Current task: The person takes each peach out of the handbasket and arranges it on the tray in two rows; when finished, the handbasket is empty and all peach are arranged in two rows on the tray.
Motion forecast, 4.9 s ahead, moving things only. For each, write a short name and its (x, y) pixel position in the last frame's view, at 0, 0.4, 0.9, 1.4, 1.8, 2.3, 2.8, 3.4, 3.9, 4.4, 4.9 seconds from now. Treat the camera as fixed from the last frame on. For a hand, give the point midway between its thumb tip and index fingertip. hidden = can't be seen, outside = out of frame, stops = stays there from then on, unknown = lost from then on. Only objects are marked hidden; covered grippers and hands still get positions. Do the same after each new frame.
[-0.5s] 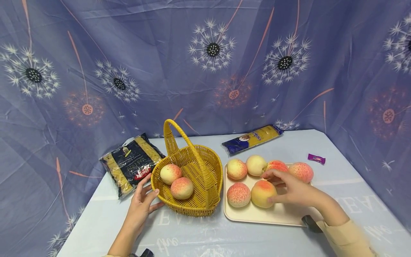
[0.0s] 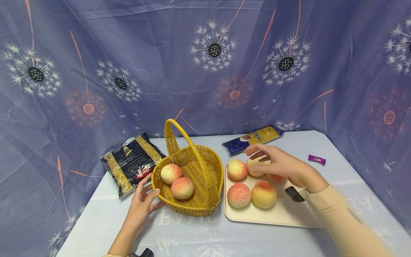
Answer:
pink speckled peach: (182, 188) (182, 188) (182, 188) (182, 188) (182, 188) (182, 188) (183, 188) (183, 188) (189, 182) (192, 181) (194, 173)
right hand: (248, 162) (211, 149) (186, 160) (177, 167) (174, 176) (176, 183) (177, 187) (179, 188) (186, 183) (188, 183) (191, 176)

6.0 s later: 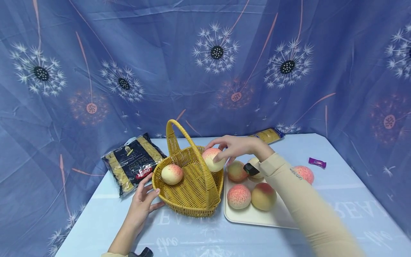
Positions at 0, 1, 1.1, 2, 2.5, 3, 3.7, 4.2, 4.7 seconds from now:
pink speckled peach: (213, 160) (246, 160) (250, 161) (276, 174) (283, 181) (290, 184) (292, 194) (291, 195) (287, 197)
right hand: (210, 157) (244, 158) (248, 159) (274, 173) (282, 180) (289, 183) (290, 193) (287, 195) (284, 197)

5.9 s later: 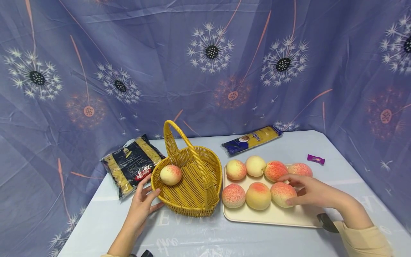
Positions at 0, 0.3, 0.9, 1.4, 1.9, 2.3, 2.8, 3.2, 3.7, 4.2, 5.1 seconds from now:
pale yellow peach with red blush: (171, 175) (171, 175) (171, 175) (171, 175) (171, 175) (171, 175) (171, 175) (171, 175) (171, 175) (172, 176) (180, 178)
right hand: (283, 194) (285, 192) (269, 167) (225, 151) (196, 151) (181, 157) (170, 166) (165, 171) (163, 175) (165, 176) (174, 178)

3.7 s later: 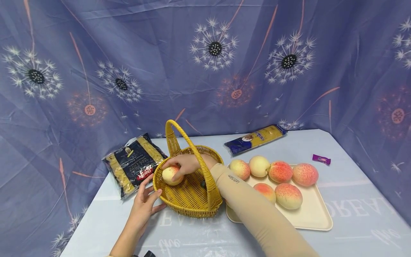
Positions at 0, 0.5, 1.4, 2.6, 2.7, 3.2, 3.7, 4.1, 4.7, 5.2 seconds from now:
pale yellow peach with red blush: (173, 175) (174, 176) (182, 178) (197, 165) (199, 164) (213, 159) (231, 159) (250, 161) (279, 167) (297, 177)
right hand: (165, 175) (167, 176) (176, 178) (192, 164) (195, 162) (209, 158) (228, 159) (248, 160) (278, 166) (297, 174)

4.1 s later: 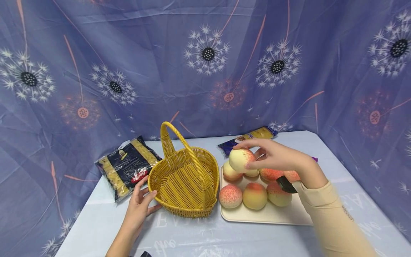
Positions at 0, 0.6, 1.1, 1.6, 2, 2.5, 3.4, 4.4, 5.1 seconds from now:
pale yellow peach with red blush: (242, 161) (269, 166) (286, 174) (297, 178) (308, 183) (306, 191) (304, 193) stops
right hand: (240, 159) (269, 164) (286, 172) (299, 176) (308, 180) (305, 189) (303, 194) (307, 192) (309, 195)

